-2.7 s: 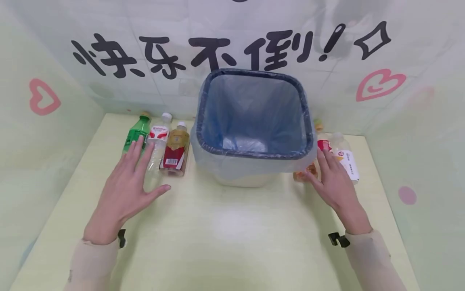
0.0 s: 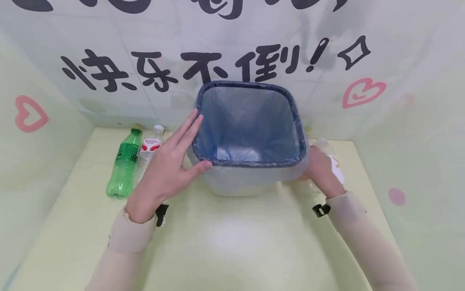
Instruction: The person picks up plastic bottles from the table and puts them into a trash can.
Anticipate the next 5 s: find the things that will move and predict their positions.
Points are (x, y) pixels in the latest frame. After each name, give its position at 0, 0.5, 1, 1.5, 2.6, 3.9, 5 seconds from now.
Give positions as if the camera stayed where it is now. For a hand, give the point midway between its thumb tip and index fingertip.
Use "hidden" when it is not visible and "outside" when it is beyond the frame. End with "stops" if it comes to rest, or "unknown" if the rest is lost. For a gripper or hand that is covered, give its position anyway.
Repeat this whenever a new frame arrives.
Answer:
yellow-capped bottle with orange label: hidden (315, 141) (327, 128) (329, 111) (258, 108) (234, 149) (234, 149)

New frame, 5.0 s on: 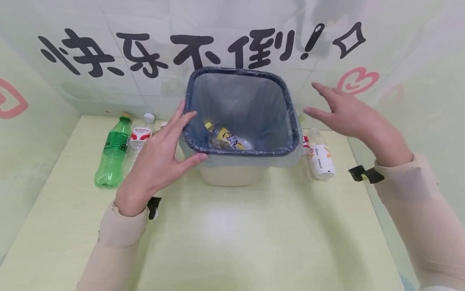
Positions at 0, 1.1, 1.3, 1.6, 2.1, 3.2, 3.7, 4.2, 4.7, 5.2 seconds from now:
clear cola bottle with red label: (306, 154) (306, 154) (306, 154) (306, 154) (306, 154) (306, 154) (306, 156) (306, 157) (313, 143) (315, 134)
left hand: (196, 134) (211, 123) (211, 125) (212, 127) (211, 128) (206, 123) (204, 123) (204, 125) stops
right hand: (301, 95) (308, 108) (306, 112) (304, 120) (298, 132) unknown

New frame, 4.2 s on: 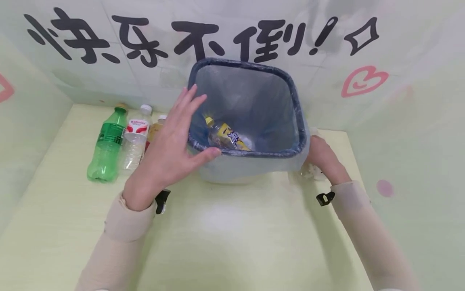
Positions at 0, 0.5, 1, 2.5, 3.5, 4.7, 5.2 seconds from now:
clear cola bottle with red label: (309, 158) (316, 143) (320, 135) (334, 101) (294, 85) (233, 133) (233, 133)
right hand: (294, 145) (301, 130) (310, 124) (326, 90) (293, 76) (243, 91) (261, 85)

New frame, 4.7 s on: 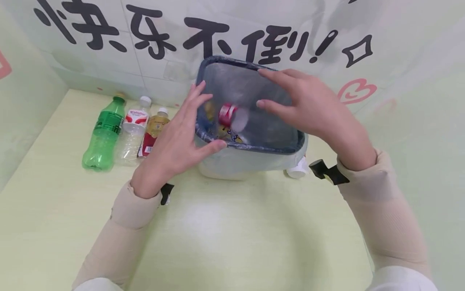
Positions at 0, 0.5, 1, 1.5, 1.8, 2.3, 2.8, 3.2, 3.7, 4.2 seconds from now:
right hand: (252, 90) (269, 86) (289, 91) (317, 93) (321, 97) (327, 101) (323, 109) (320, 112) (312, 123) (308, 130)

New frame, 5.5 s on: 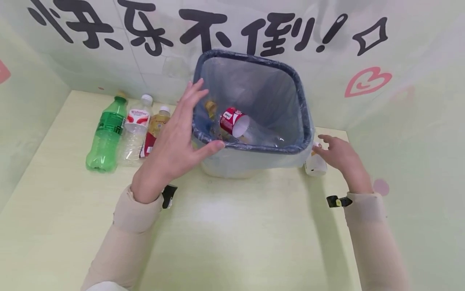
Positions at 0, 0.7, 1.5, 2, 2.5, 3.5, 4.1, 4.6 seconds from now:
white-capped bottle with white label: (315, 158) (313, 158) (311, 159) (309, 159) (311, 156) (340, 123) (342, 108) (346, 77)

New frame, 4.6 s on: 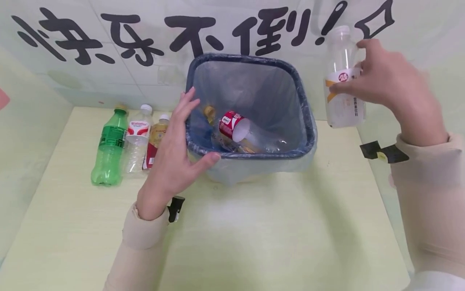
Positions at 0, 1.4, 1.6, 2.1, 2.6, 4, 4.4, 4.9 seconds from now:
white-capped bottle with white label: (344, 79) (299, 54) (283, 61) (276, 68) (262, 135) stops
right hand: (338, 68) (296, 35) (283, 33) (278, 45) (288, 44) (289, 56) unknown

